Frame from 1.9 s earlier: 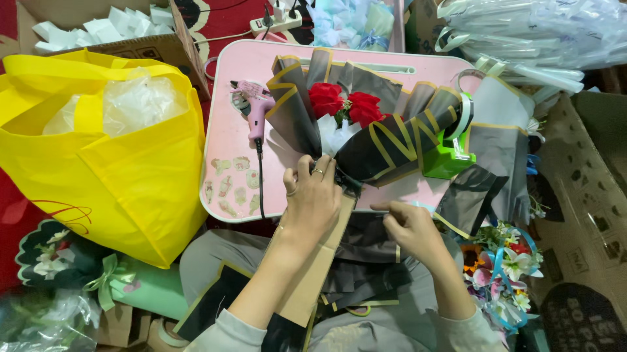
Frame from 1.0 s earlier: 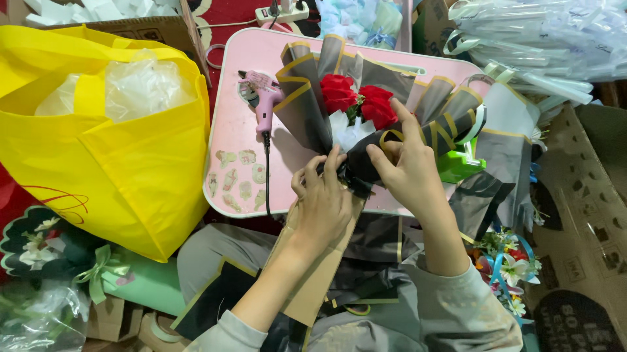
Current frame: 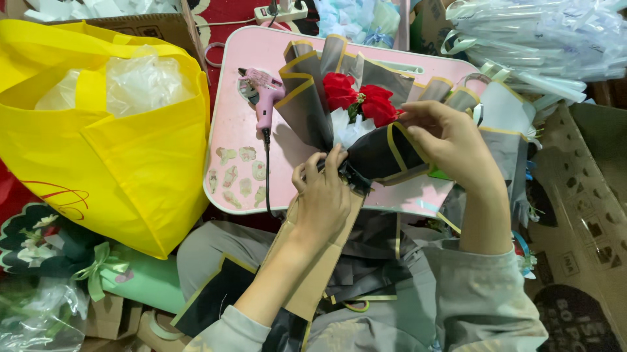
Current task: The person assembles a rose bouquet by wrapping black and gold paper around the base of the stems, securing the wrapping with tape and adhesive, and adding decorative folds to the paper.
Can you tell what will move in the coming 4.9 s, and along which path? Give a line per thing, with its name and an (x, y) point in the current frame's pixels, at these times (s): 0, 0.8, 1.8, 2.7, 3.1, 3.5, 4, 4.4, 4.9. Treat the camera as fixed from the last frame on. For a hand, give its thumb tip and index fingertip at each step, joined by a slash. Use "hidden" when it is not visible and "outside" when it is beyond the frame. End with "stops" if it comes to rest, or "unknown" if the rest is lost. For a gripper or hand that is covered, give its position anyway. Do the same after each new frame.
red rose bouquet with cardboard base: (353, 161) (352, 159) (352, 161) (369, 144) (359, 153) stops
black gold-edged paper sheet: (216, 298) (216, 298) (216, 298) (216, 298) (216, 298) (257, 321) (205, 277) (129, 296) (237, 329)
black gold-edged paper sheet: hidden hidden hidden hidden hidden hidden outside (259, 348) (278, 340)
left hand: (336, 186)/(339, 146) (334, 186)/(339, 147) (316, 188)/(328, 158) (337, 279)/(342, 255) (199, 301)/(190, 286) (206, 310)/(196, 310) (134, 332)/(132, 305) outside (185, 309)/(191, 288)
right hand: (408, 132)/(400, 107) (404, 138)/(390, 121) (444, 173)/(439, 164) (401, 221)/(401, 196) (403, 238)/(402, 220) (299, 302)/(289, 290) (269, 325)/(280, 277) (290, 322)/(285, 303) outside/(350, 332)

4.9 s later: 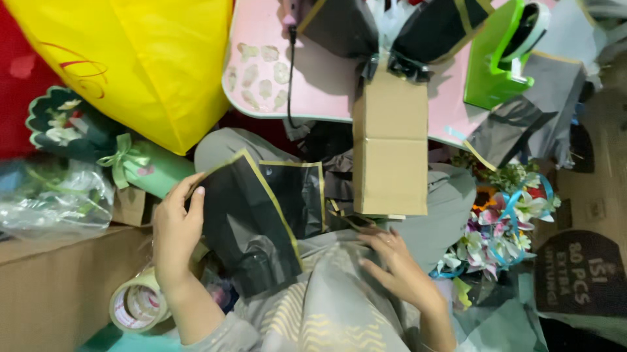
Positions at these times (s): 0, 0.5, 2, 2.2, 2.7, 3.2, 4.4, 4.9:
black gold-edged paper sheet: (247, 223) (297, 228) (270, 265) (270, 265) (262, 206) (231, 171) (250, 245) (261, 255)
black gold-edged paper sheet: (297, 196) (297, 196) (297, 196) (297, 196) (297, 196) (297, 196) hidden (310, 246)
translucent grey gold-edged paper sheet: (551, 98) (551, 98) (289, 180) (365, 147) (549, 154) (538, 113) (561, 143) (561, 143)
black gold-edged paper piece: hidden hidden hidden hidden hidden hidden (330, 163) (313, 154)
left hand: (198, 189)/(204, 174) (282, 186)/(278, 169) (283, 212)/(292, 218) (232, 194)/(238, 183) (225, 197)/(219, 207) (204, 192)/(182, 232) (231, 214)/(235, 209) (246, 222)/(251, 222)
right hand: (359, 260)/(354, 238) (532, 197)/(542, 181) (325, 237)/(321, 223) (379, 221)/(374, 212) (522, 166)/(544, 161) (517, 151)/(546, 139) (290, 217)/(278, 218) (352, 186)/(334, 167)

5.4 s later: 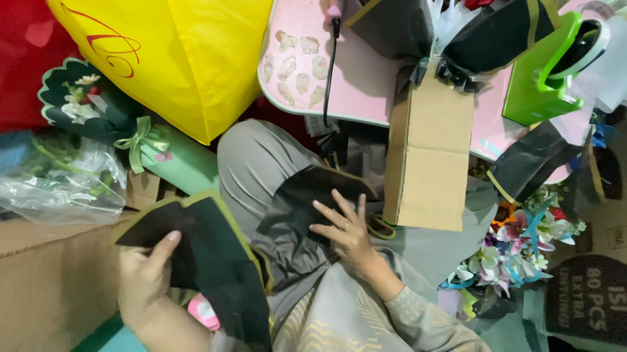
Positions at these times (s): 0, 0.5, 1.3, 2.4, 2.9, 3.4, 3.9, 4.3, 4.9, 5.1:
black gold-edged paper sheet: (208, 259) (250, 185) (300, 187) (349, 176) (382, 198) (357, 190) (321, 180) (307, 184) (331, 199) (331, 199)
black gold-edged paper sheet: (257, 269) (286, 166) (348, 169) (406, 186) (408, 177) (410, 170) (375, 165) (366, 168) (378, 214) (357, 226)
black gold-edged paper piece: (309, 215) (343, 180) (400, 249) (444, 220) (444, 228) (434, 247) (395, 235) (405, 242) (419, 240) (410, 247)
left hand: (174, 233)/(165, 213) (217, 178)/(211, 171) (251, 181)/(245, 172) (353, 230)/(356, 201) (369, 217)/(358, 217) (354, 194)/(346, 188) (327, 183)/(315, 180) (323, 186)/(309, 185) (344, 215)/(337, 203) (361, 249)/(364, 247)
right hand: (329, 224)/(311, 227) (356, 191)/(370, 164) (407, 290)/(382, 251) (387, 223)/(388, 208) (409, 242)/(401, 219) (434, 213)/(435, 199) (391, 266)/(388, 240) (402, 267)/(402, 266) (418, 264)/(410, 253) (424, 243)/(431, 214)

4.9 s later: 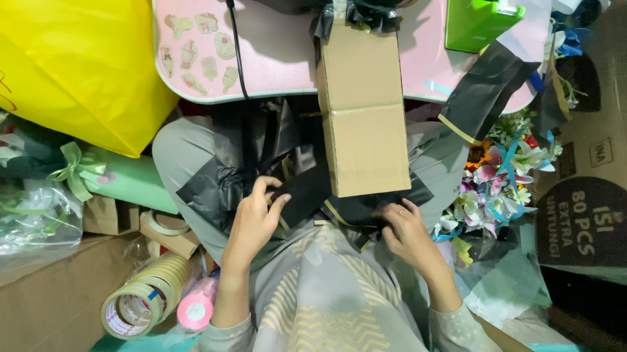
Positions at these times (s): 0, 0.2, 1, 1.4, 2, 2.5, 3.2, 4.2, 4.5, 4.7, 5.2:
black gold-edged paper sheet: (218, 191) (218, 191) (218, 191) (218, 191) (218, 191) (218, 191) (198, 217) (143, 175) (219, 187) (230, 227) (268, 238)
black gold-edged paper sheet: (299, 194) (280, 211) hidden hidden hidden hidden hidden hidden hidden hidden hidden
black gold-edged paper piece: (377, 205) (364, 215) (370, 218) (364, 214) (426, 158) hidden hidden hidden hidden hidden hidden
left hand: (287, 198)/(279, 187) (310, 229)/(312, 226) (319, 226)/(321, 200) (320, 216)/(313, 181) (313, 205)/(310, 190) (263, 219)/(267, 223) (219, 213)/(213, 213) (235, 192)/(223, 170) (290, 210)/(307, 211) (200, 229)/(215, 164) (259, 181)/(276, 182)
right hand: (387, 227)/(377, 218) (386, 206)/(389, 174) (403, 198)/(422, 180) (380, 211)/(384, 217) (416, 170)/(419, 164) (375, 171)/(380, 158) (250, 187)/(254, 150) (265, 236)/(285, 192) (316, 189)/(318, 188) (359, 175)/(361, 168) (341, 144)/(335, 129)

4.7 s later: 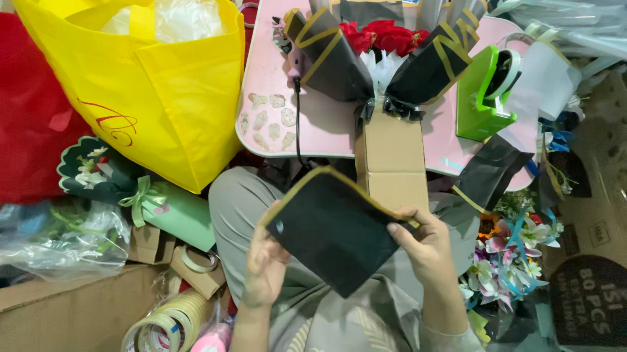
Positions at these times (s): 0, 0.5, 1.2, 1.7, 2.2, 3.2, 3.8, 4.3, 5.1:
black gold-edged paper sheet: (335, 230) (356, 242) (356, 219) (370, 229) (355, 232) (351, 203) (367, 211) (372, 233) (411, 252)
left hand: (269, 250)/(279, 202) (312, 219)/(323, 222) (320, 225)/(335, 215) (349, 239)/(333, 261) (321, 231)/(338, 229) (292, 209)/(306, 212) (283, 200)/(317, 187) (342, 207)/(350, 189) (363, 217)/(366, 212)
right hand: (391, 224)/(393, 219) (383, 196)/(376, 185) (373, 224)/(377, 197) (382, 243)/(383, 236) (450, 245)/(375, 203) (433, 202)/(466, 165) (398, 243)/(367, 207) (398, 244)/(377, 231) (438, 254)/(428, 233)

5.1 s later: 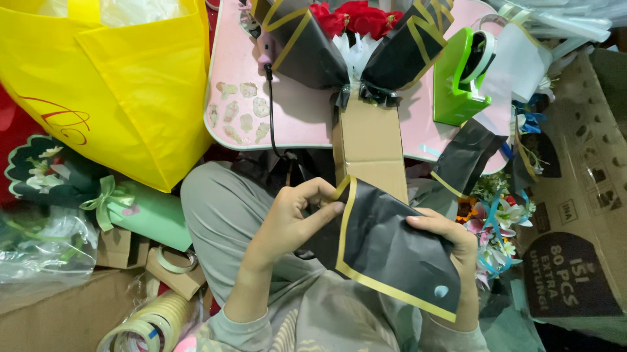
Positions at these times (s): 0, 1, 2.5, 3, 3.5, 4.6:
black gold-edged paper sheet: (387, 244) (346, 232) (383, 214) (385, 195) (371, 198) (373, 224)
left hand: (341, 209)/(344, 204) (330, 204)/(343, 194) (328, 202)/(344, 191) (350, 214)/(360, 200) (333, 202)/(337, 199) (350, 220)/(358, 222)
right hand: (417, 242)/(407, 221) (360, 245)/(354, 225) (409, 242)/(432, 219) (401, 219)/(420, 187) (393, 217)/(395, 211) (379, 219)/(391, 188)

